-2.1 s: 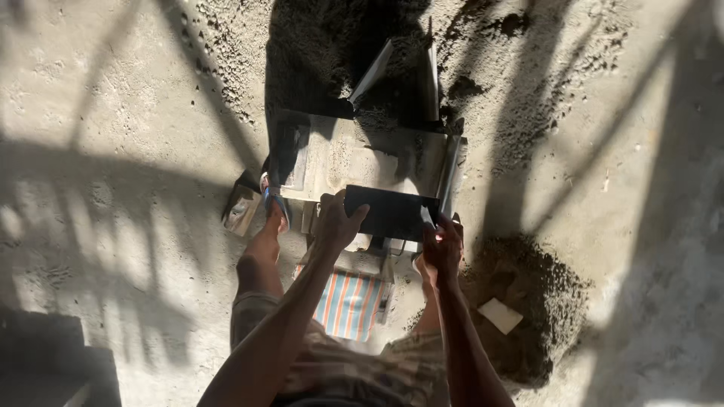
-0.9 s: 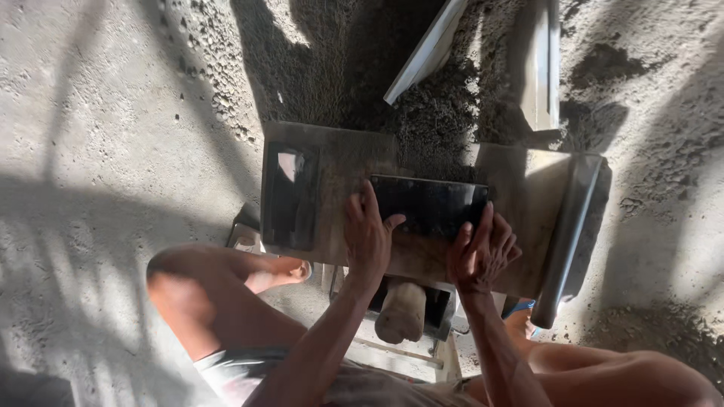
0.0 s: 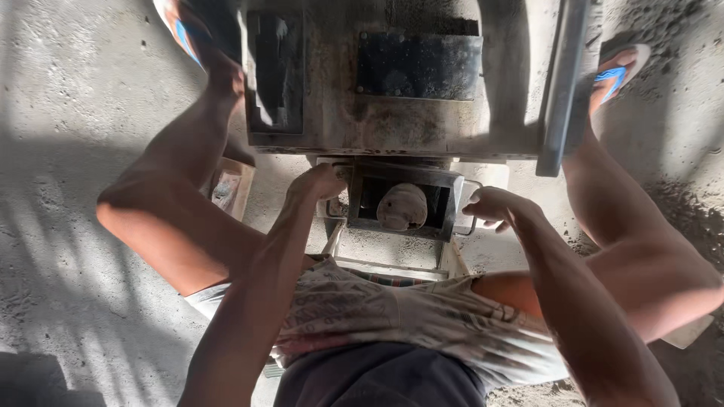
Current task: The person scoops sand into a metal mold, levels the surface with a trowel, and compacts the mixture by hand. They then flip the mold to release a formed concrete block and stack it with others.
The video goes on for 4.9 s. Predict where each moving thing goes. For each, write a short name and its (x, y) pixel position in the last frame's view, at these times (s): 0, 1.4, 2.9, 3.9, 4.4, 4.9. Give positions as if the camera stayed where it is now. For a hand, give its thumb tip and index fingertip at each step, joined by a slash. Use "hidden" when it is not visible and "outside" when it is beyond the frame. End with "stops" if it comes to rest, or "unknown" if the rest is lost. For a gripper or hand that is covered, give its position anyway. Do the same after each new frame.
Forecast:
metal brick mold with handles: (402, 201) (422, 59) (419, 67) stops
left hand: (347, 193)/(334, 189) (298, 26)/(306, 49) outside outside outside outside
right hand: (461, 218)/(473, 208) (553, 23)/(528, 46) outside outside outside outside

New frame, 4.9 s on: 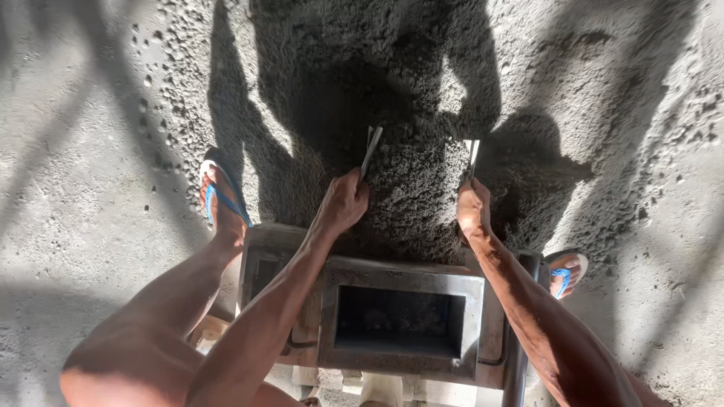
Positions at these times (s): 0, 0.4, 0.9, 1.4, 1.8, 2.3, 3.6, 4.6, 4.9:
flat metal scraper: (368, 162) (359, 204) (373, 271) (407, 342) (344, 189) (320, 226) (411, 334) (389, 177) (389, 177)
flat metal scraper: (471, 167) (511, 183) (497, 254) outside (442, 233) (390, 241) (424, 353) (474, 185) (474, 185)
left hand: (363, 191)/(364, 181) (354, 240)/(354, 216) (353, 296)/(356, 271) (380, 348)/(396, 329) (351, 197)/(340, 177) (317, 248)/(305, 227) (368, 354)/(406, 327) (317, 219)/(316, 216) (296, 281)/(298, 268)
right hand: (469, 181)/(458, 184) (502, 221)/(487, 216) (506, 309)/(480, 319) outside (478, 248)/(466, 238) (415, 256)/(400, 236) (494, 370)/(490, 360) (542, 276)/(540, 261) (512, 333)/(505, 322)

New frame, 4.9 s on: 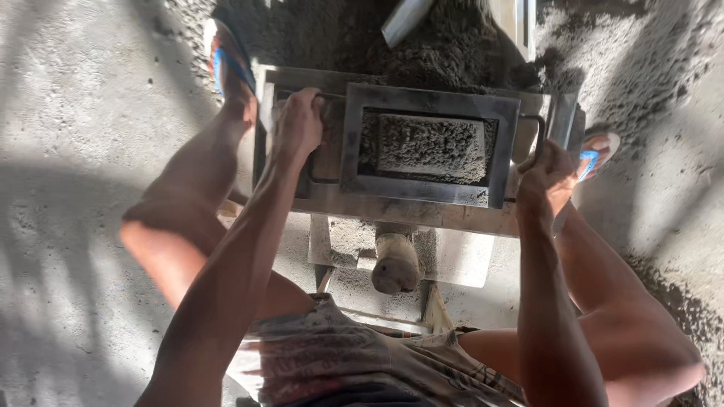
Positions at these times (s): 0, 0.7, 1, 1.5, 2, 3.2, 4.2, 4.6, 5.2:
wooden tamper block with handle: (231, 208) (192, 240) (227, 238) (138, 99) (442, 137) (422, 158) (423, 154) (436, 156) (448, 154)
steel pipe: (562, 133) (562, 133) (562, 133) (562, 133) (554, 174) (530, 182) (457, 224) (459, 220) (530, 220)
left hand: (317, 102)/(318, 98) (191, 207)/(170, 192) (237, 235)/(225, 228) (174, 91)/(141, 44) (512, 177)/(484, 128) (385, 195)/(389, 119) (393, 194)/(395, 115) (394, 197)/(396, 113) (451, 197)/(454, 135)
right hand: (546, 153)/(538, 147) (129, 185)/(127, 174) (143, 217)/(167, 200) (454, 85)/(432, 88) (544, 142)/(571, 143) (523, 172)/(511, 196) (495, 188)/(467, 201) (463, 187)/(439, 201) (534, 195)/(513, 219)

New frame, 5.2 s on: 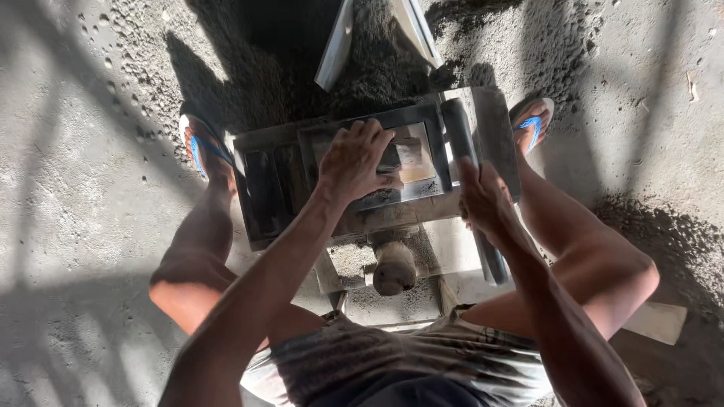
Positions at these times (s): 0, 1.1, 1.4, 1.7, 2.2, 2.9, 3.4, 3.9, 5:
wooden tamper block with handle: (382, 157) (154, 195) (228, 300) (249, 281) stops
steel pipe: (474, 190) (445, 174) (445, 174) (445, 174) (449, 153) (466, 148) stops
rectangular finishing trowel: (655, 321) (655, 321) (655, 321) (655, 321) (655, 321) (655, 321) (649, 343) (602, 291) (544, 178)
left hand: (404, 191)/(389, 142) (151, 224)/(107, 208) (227, 302)/(205, 292) (210, 273)/(176, 257) (397, 168)/(390, 126) (674, 152)/(677, 109) outside/(721, 272) outside/(709, 269) (372, 150)/(367, 127)
right hand: (464, 168)/(460, 193) (148, 221)/(100, 199) (208, 306)/(192, 299) (108, 288)/(81, 291) (426, 158)/(434, 132) outside (641, 351)/(636, 356) (599, 288)/(586, 288) (522, 199)/(534, 206)

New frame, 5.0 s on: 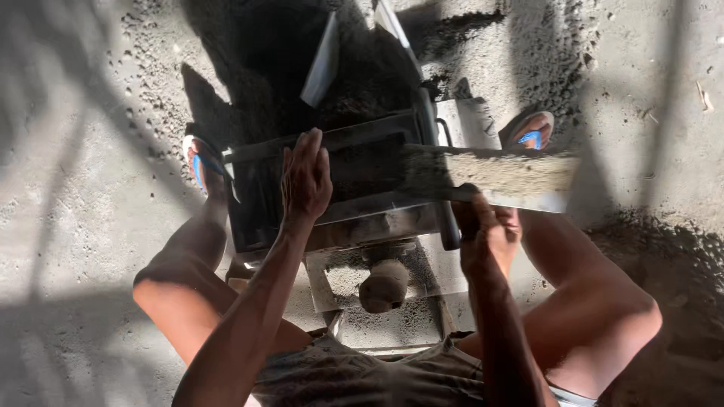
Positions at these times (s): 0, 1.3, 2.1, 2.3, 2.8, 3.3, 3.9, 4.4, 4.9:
rectangular finishing trowel: (489, 179) (358, 171) (349, 137) (397, 139) (310, 155) (376, 171) (350, 136) (385, 152) (397, 181)
left hand: (322, 157)/(321, 136) (294, 169)/(288, 144) (287, 164)/(282, 139) (282, 166)/(281, 140) (166, 203)/(165, 169) (292, 167)/(288, 141) (287, 163)/(283, 137) (231, 183)/(234, 147) (287, 179)/(290, 147)
right hand: (474, 202)/(486, 210) (382, 171)/(413, 130) (379, 133)/(367, 124) (414, 139)/(418, 134) (334, 166)/(350, 162) (386, 174)/(419, 152) (358, 145)/(358, 129) (399, 171)/(411, 163) (402, 189)/(438, 167)

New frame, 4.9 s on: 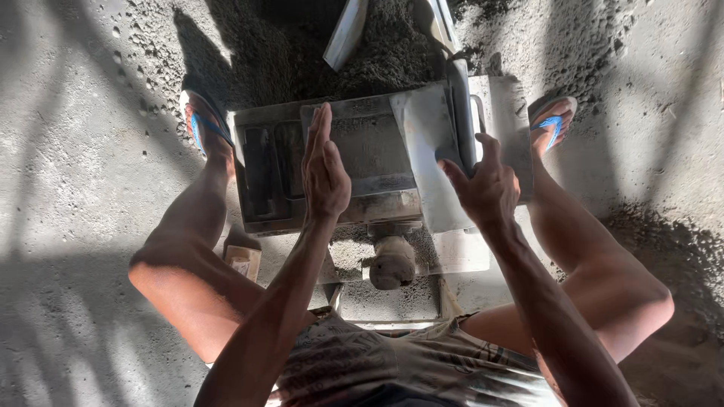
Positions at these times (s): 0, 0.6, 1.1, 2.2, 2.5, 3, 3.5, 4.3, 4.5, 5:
steel pipe: (462, 130) (462, 130) (462, 130) (462, 130) (469, 147) (472, 149) (487, 173) (406, 158) (397, 170) (408, 160)
rectangular finishing trowel: (436, 161) outside (684, 322) stops
dark pressing plate with handle: (259, 173) hidden hidden (246, 160) (375, 144) (391, 144) (390, 140) (372, 147) stops
left hand: (326, 150)/(329, 113) outside (683, 203)/(685, 196) (258, 160)/(222, 154) (388, 170)/(372, 130) (410, 167)/(400, 132) (424, 164)/(404, 113) (367, 187)/(348, 124) (368, 196)/(348, 134) (368, 192)/(347, 130)
right hand: (440, 170)/(478, 149) outside outside (506, 163)/(520, 158) (493, 158)/(488, 166) (494, 155)/(484, 161) (496, 146)/(500, 144) (392, 154)/(411, 128) (370, 147)/(377, 177) (396, 167)/(396, 170)

